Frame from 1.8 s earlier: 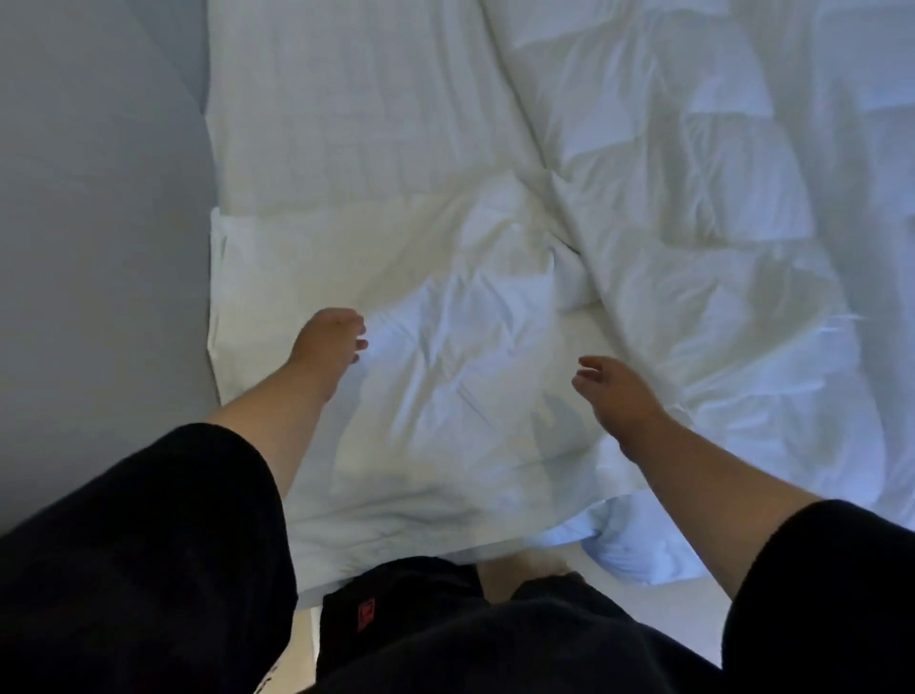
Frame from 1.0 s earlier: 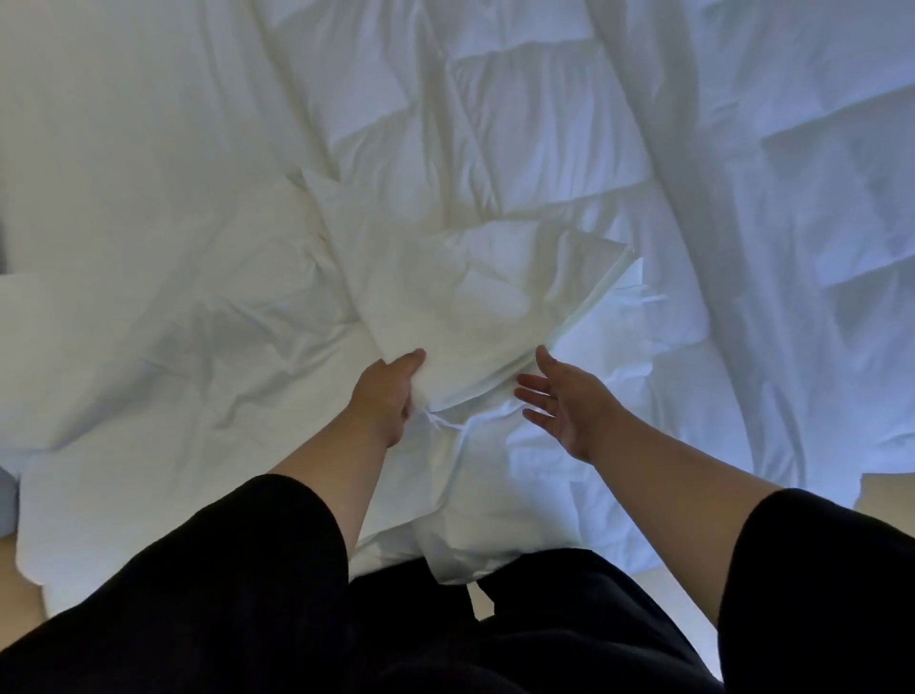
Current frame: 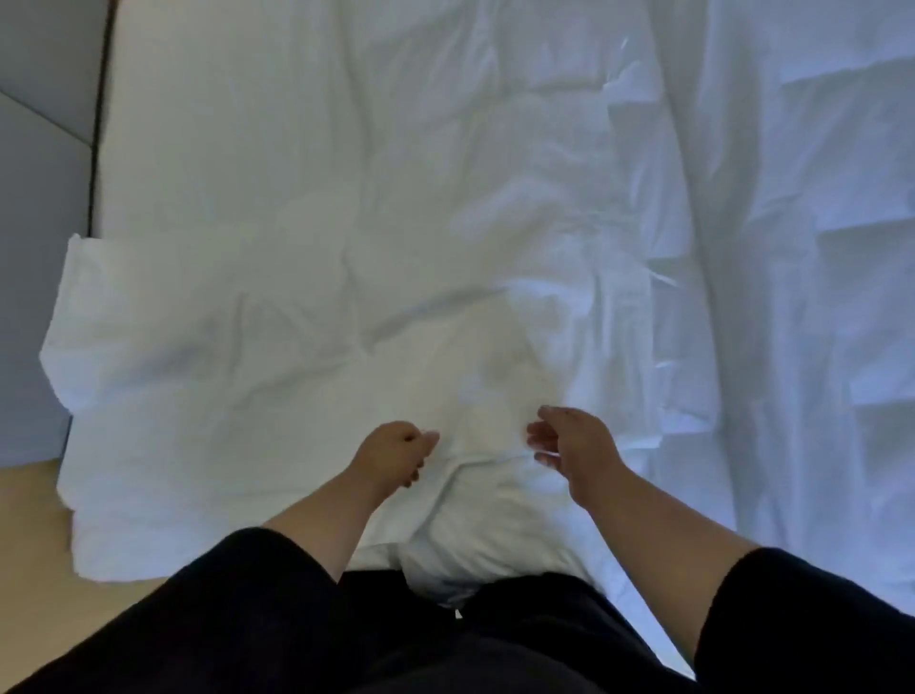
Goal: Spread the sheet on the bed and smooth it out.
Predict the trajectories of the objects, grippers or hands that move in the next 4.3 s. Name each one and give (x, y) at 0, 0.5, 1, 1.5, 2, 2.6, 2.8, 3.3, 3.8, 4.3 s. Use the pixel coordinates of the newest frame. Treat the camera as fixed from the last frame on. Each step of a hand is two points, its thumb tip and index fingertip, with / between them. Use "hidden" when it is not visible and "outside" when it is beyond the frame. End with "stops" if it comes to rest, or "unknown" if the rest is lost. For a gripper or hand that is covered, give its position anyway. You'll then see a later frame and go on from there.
white sheet: (386, 329) (382, 355) (369, 349) (385, 327) (385, 327) (385, 327) (385, 327) (341, 356) (308, 312) (297, 292)
left hand: (433, 438)/(419, 462) (411, 478)/(399, 473) (424, 622)/(422, 627) outside outside (20, 617)/(29, 617) (77, 541)/(92, 543) (72, 473)/(62, 478) outside outside
right hand: (541, 414)/(536, 421) (590, 408)/(603, 406) (626, 485)/(631, 478) outside outside/(220, 685) (219, 511)/(227, 510) (274, 493)/(288, 495) (351, 463)/(357, 462) (304, 400)/(321, 401) (296, 185)/(311, 214)

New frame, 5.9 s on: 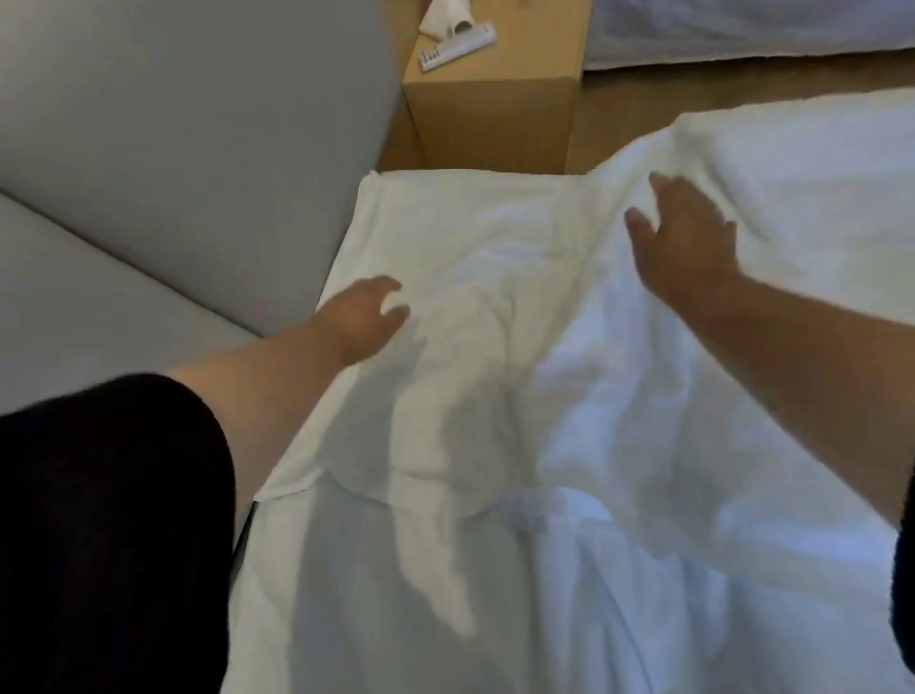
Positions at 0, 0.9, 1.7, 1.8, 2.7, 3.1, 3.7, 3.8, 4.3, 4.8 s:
white sheet: (572, 415) (572, 415) (572, 415) (572, 415) (616, 478) (608, 477) (607, 370) (558, 482) stops

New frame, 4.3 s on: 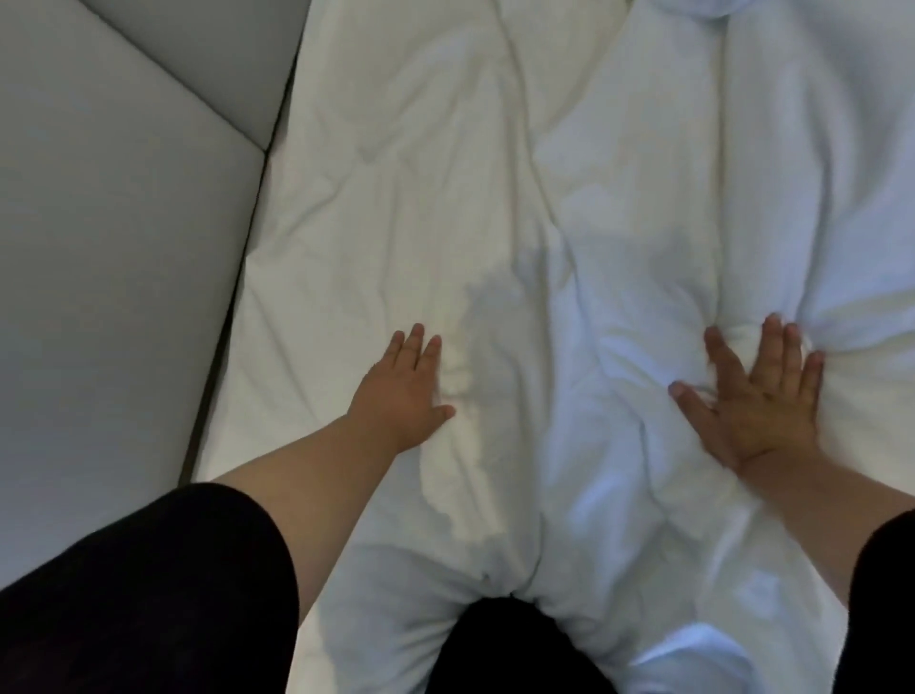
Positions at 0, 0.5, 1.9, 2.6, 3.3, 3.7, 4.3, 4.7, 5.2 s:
white sheet: (558, 329) (558, 329) (558, 329) (558, 329) outside hidden hidden hidden outside
left hand: (454, 402)/(431, 332) outside/(187, 592) outside outside outside unknown
right hand: (675, 388)/(712, 333) (529, 644)/(601, 557) unknown

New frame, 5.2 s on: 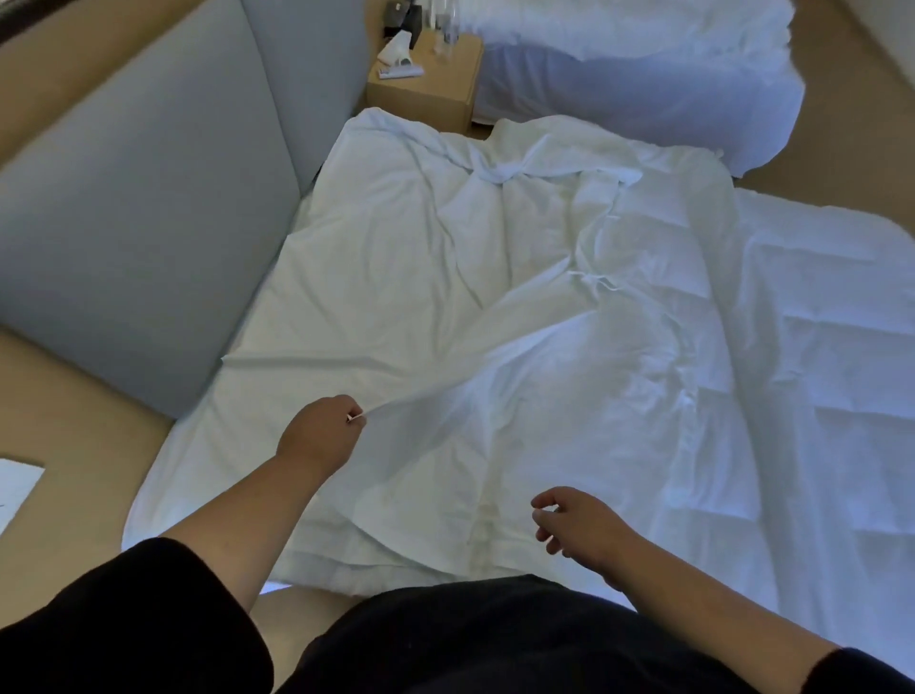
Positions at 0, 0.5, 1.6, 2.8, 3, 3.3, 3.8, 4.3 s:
white sheet: (436, 351) (427, 352) (437, 357) (524, 336) (519, 320) (507, 318) (481, 350) (444, 370)
left hand: (356, 412)/(354, 419) (325, 412)/(324, 421) (354, 479)/(353, 487) (651, 424)/(644, 431) (645, 401)/(621, 396) (624, 388)/(629, 402) (623, 467)/(642, 495) (492, 485)/(501, 509)
right hand: (540, 513)/(533, 509) (524, 508)/(528, 496) (560, 516)/(560, 503) (654, 446)/(651, 443) (648, 487)/(626, 474) (657, 482)/(647, 494) (597, 366)/(594, 373) (607, 385)/(596, 372)

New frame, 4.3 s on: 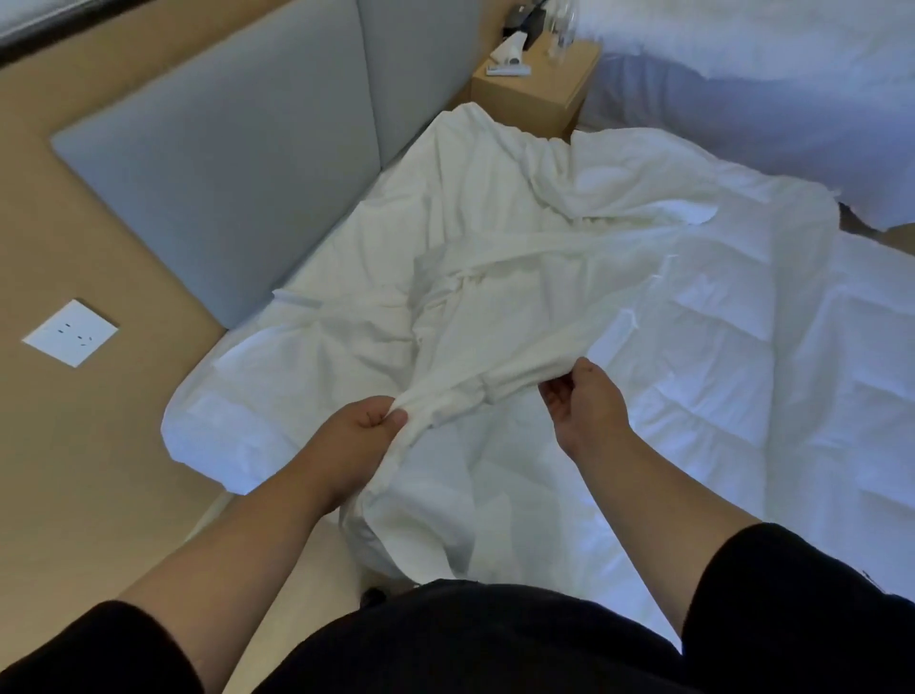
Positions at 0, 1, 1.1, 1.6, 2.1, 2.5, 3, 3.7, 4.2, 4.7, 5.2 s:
white sheet: (443, 336) (450, 320) (451, 322) (491, 327) (503, 348) (484, 339) (484, 339) (456, 345) (389, 213) (433, 285) (452, 326)
left hand: (403, 410)/(408, 434) (447, 404)/(454, 418) (438, 398)/(455, 399) (499, 491)/(501, 492) (432, 600)/(440, 616) (507, 508)/(488, 494) (466, 398)/(459, 374) (402, 358)/(406, 351) (270, 88)/(270, 80) (314, 223)/(327, 206) (438, 306)/(441, 288)
right hand: (563, 368)/(556, 353) (532, 415)/(519, 407) (563, 406)/(565, 386) (543, 457)/(557, 399) (536, 500)/(555, 486) (590, 515)/(568, 477) (558, 362)/(574, 368) (540, 351)/(549, 352) outside (424, 181)/(429, 178) (512, 288)/(513, 281)

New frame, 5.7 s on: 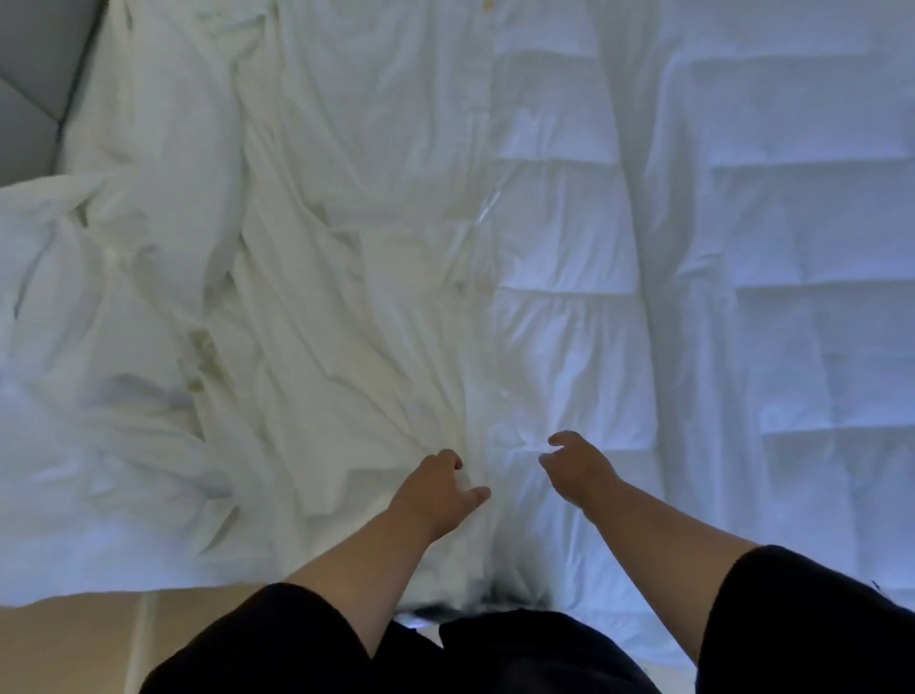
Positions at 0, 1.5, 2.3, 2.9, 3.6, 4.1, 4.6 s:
white sheet: (265, 315) (205, 324) (251, 326) (258, 309) (273, 301) (296, 287) (304, 292)
left hand: (488, 489)/(457, 473) outside/(112, 679) outside outside (331, 626)/(295, 641) (342, 653)/(291, 648) (283, 625)/(251, 633)
right hand: (545, 453)/(550, 436) (190, 613)/(84, 549) (201, 622)/(213, 586) (338, 654)/(312, 563) (322, 578)/(299, 547) (308, 559)/(296, 537) (270, 553)/(273, 521)

